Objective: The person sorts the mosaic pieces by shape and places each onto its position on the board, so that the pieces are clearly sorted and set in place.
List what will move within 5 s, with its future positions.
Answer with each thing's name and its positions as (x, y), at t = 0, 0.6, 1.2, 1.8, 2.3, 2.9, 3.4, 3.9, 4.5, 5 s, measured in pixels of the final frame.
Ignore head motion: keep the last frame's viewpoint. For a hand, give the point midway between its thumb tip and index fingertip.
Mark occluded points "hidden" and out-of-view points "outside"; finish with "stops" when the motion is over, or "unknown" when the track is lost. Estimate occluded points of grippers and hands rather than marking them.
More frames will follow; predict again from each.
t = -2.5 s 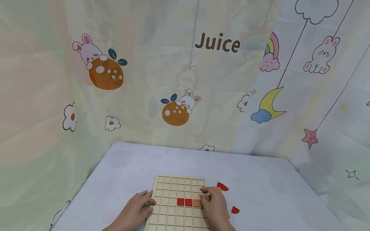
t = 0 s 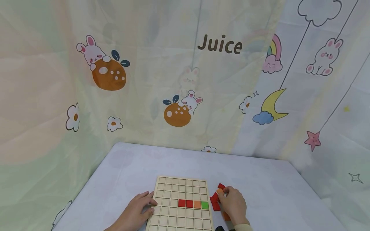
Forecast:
orange square tile: (220, 191) (221, 192) (219, 191) (208, 191) (197, 194) (188, 197) (182, 199) (177, 201) (175, 202) (174, 203)
right hand: (224, 194) (224, 195) (222, 193) (210, 192) (198, 196) (188, 199) (182, 201) (177, 203) stops

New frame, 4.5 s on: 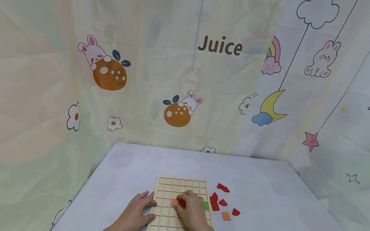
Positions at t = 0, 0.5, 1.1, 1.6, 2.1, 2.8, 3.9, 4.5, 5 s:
red square tile: (215, 207) (215, 207) (215, 207) hidden hidden hidden (218, 205) (214, 199) (204, 198)
right hand: (175, 205) (175, 204) (183, 199) (201, 199) (215, 202) (216, 210) (220, 208) (215, 201) (204, 200)

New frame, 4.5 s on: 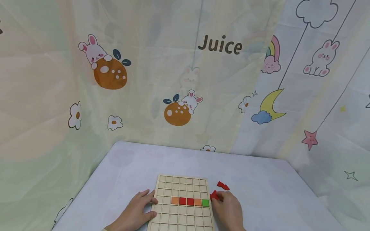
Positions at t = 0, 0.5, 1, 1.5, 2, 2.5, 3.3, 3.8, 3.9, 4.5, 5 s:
red square tile: (214, 197) (205, 196) (195, 196) (187, 198) (177, 199) (170, 200) stops
right hand: (216, 199) (204, 198) (195, 199) (186, 200) (176, 202) (169, 201) (168, 201) (167, 201) (168, 201) (168, 200) (173, 199)

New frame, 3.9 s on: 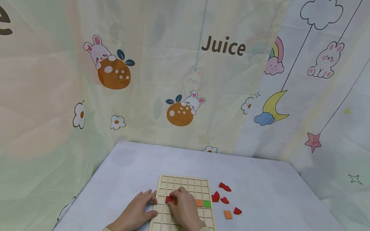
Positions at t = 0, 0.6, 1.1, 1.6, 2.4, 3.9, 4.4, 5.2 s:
orange square tile: (228, 214) (228, 214) (228, 214) (228, 214) hidden (227, 213) (227, 211) (221, 206)
right hand: (169, 201) (170, 201) (175, 199) (190, 200) (214, 203) (228, 217) (228, 216) (221, 207)

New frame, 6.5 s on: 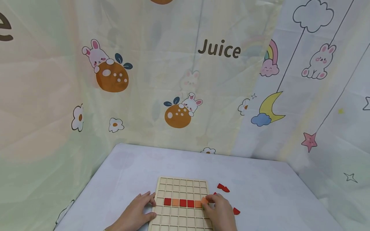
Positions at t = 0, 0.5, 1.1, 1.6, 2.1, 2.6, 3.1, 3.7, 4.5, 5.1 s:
orange square tile: (205, 201) (196, 203) (183, 199) (174, 199) (168, 197) (165, 197) (162, 199) stops
right hand: (204, 203) (195, 204) (182, 201) (172, 200) (167, 199) (164, 200) (162, 201) (160, 202) (160, 203) (168, 198)

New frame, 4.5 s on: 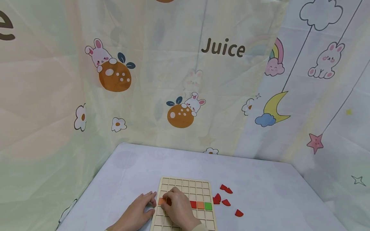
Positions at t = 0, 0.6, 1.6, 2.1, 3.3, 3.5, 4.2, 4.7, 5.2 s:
right hand: (162, 203) (171, 199) (206, 202) (219, 201) (226, 205) (227, 206) (226, 205) (230, 205) (226, 205)

